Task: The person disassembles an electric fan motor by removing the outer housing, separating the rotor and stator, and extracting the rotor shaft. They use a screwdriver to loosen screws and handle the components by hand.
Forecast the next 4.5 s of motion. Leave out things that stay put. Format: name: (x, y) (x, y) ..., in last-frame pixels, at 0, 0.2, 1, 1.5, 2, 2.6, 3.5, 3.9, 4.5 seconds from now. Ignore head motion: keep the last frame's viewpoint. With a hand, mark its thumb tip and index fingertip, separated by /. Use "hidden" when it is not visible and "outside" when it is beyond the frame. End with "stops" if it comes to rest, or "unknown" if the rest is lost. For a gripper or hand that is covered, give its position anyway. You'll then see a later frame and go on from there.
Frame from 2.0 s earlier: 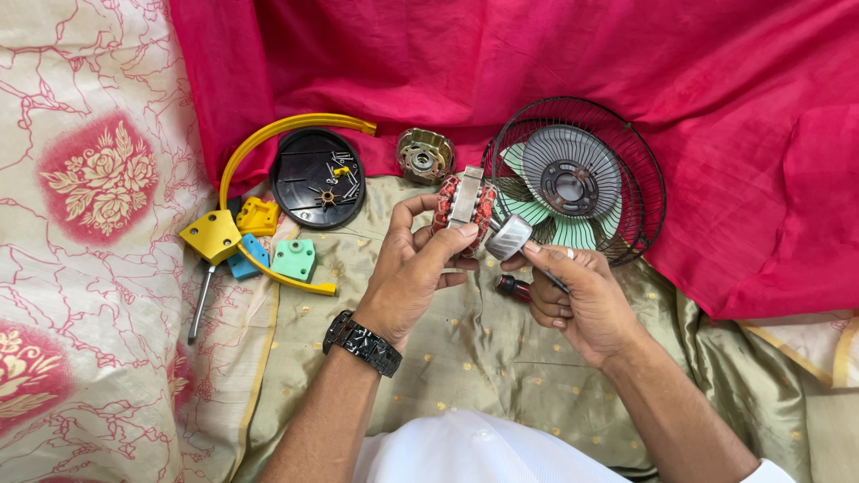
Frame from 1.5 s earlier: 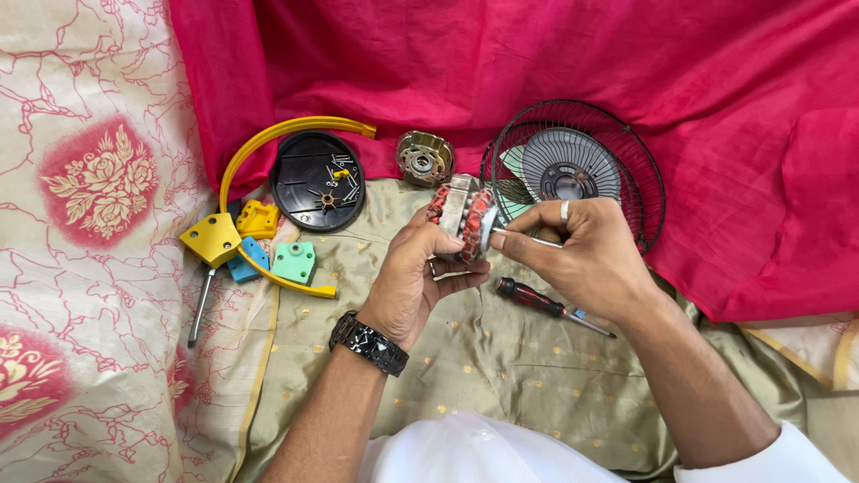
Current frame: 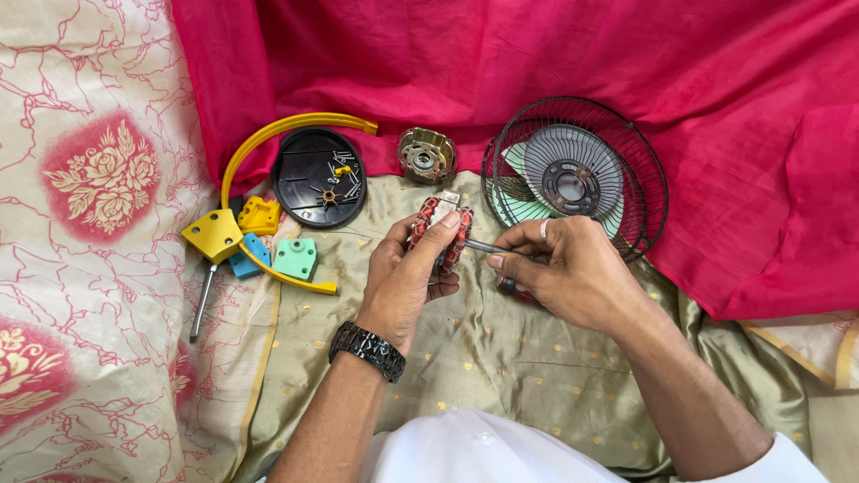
motor stator with red windings: (442, 231) (444, 230) (482, 230) (484, 226) (482, 226) (461, 223) (445, 229) (444, 226) (446, 234)
silver rotor with shaft: (471, 244) (475, 245) (479, 229) (477, 225) (473, 223) (484, 231) (473, 233) stops
left hand: (446, 219)/(447, 221) (458, 225)/(448, 217) (523, 265)/(472, 184) (527, 255)/(484, 201) (526, 259)/(487, 201) (448, 194)/(477, 199) (432, 205)/(453, 224) (437, 207)/(430, 193) (443, 216)/(436, 210)
right hand: (495, 262)/(496, 261) (497, 246)/(499, 278) (512, 254)/(506, 264) (520, 249)/(522, 265) (520, 247)/(528, 267) (507, 240)/(488, 225) (475, 242)/(471, 227) (479, 237)/(476, 225) (482, 242)/(481, 233)

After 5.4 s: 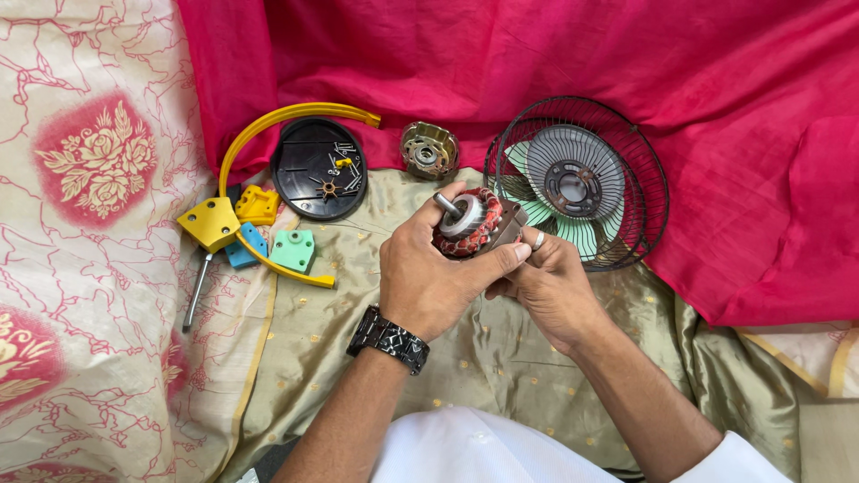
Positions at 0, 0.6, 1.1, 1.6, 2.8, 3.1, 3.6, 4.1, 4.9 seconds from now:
motor stator with red windings: (476, 225) (461, 218) (479, 221) (485, 231) (514, 242) (515, 238) (515, 240) (512, 238) (506, 231)
silver rotor with shaft: (463, 216) (453, 211) (473, 224) (484, 229) (513, 234) (514, 231) (514, 232) (503, 227) (502, 227)
small brown star-shaped washer: (327, 189) (327, 189) (327, 189) (327, 189) (500, 209) (505, 203) (507, 213) (504, 217) (508, 221)
left hand: (519, 251)/(464, 182) (500, 230)/(462, 191) (515, 253)/(464, 189) (526, 267)/(472, 196) (504, 230)/(489, 200) (512, 227)/(496, 191) (514, 234)/(508, 200) (502, 233)/(499, 205) (482, 222)/(475, 171)
right hand: (496, 254)/(483, 244) (492, 250)/(475, 238) (501, 256)/(479, 227) (535, 215)/(485, 219) (549, 214)/(506, 218) (550, 211)/(507, 211) (552, 212)/(506, 213) (537, 205)/(501, 217) (548, 199)/(502, 205)

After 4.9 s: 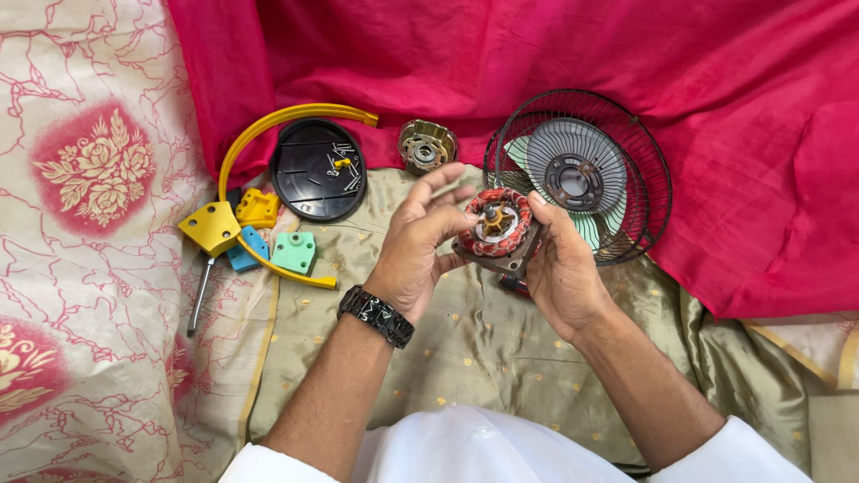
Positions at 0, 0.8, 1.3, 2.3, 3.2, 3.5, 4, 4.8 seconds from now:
motor stator with red windings: (499, 229) (467, 237) (422, 229) (413, 232) (424, 247) (418, 243) (431, 221) (440, 196)
silver rotor with shaft: (495, 225) (469, 236) (453, 243) (441, 242) (451, 258) (445, 255) (462, 237) (479, 212)
small brown star-shaped washer: (495, 220) hidden hidden hidden hidden hidden hidden (404, 172)
left hand: (474, 221)/(467, 169) (454, 197)/(469, 182) (401, 192)/(426, 174) (393, 205)/(413, 198) (401, 213)/(423, 209) (394, 210)/(417, 209) (394, 181)/(423, 165) (388, 180)/(419, 121)
right hand: (540, 196)/(495, 203) (475, 248)/(473, 261) (472, 248)/(460, 238) (456, 249)/(456, 251) (465, 261)/(466, 273) (456, 257)/(457, 271) (466, 239)/(457, 250) (489, 207)/(478, 217)

